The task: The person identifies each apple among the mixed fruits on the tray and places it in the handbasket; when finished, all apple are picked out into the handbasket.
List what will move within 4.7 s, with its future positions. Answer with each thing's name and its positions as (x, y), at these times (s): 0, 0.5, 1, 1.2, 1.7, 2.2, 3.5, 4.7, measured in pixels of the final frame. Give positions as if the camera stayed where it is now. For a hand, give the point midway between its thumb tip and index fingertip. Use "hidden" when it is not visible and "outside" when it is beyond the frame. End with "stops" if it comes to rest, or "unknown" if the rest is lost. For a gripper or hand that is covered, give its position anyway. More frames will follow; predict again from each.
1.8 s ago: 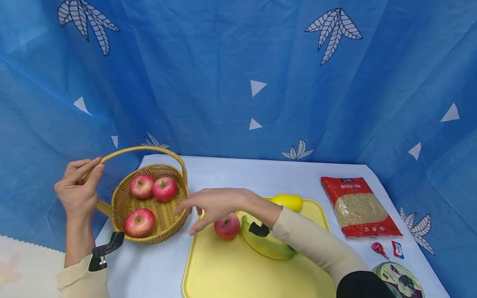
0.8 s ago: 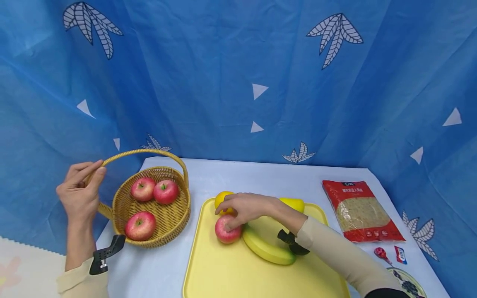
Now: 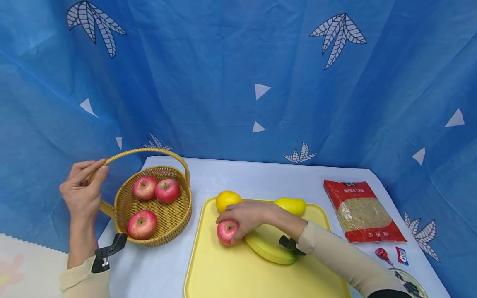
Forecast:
red apple: (229, 232) (229, 232) (229, 232) (229, 232) (229, 232) (229, 232) (229, 232) (215, 226)
right hand: (223, 236) (224, 237) (224, 237) (223, 237) (224, 237) (224, 237) (223, 238) (207, 233)

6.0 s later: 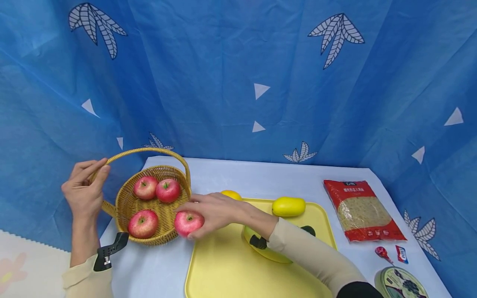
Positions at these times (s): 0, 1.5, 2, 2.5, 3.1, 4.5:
red apple: (189, 222) (170, 213) stops
right hand: (180, 228) (161, 217) stops

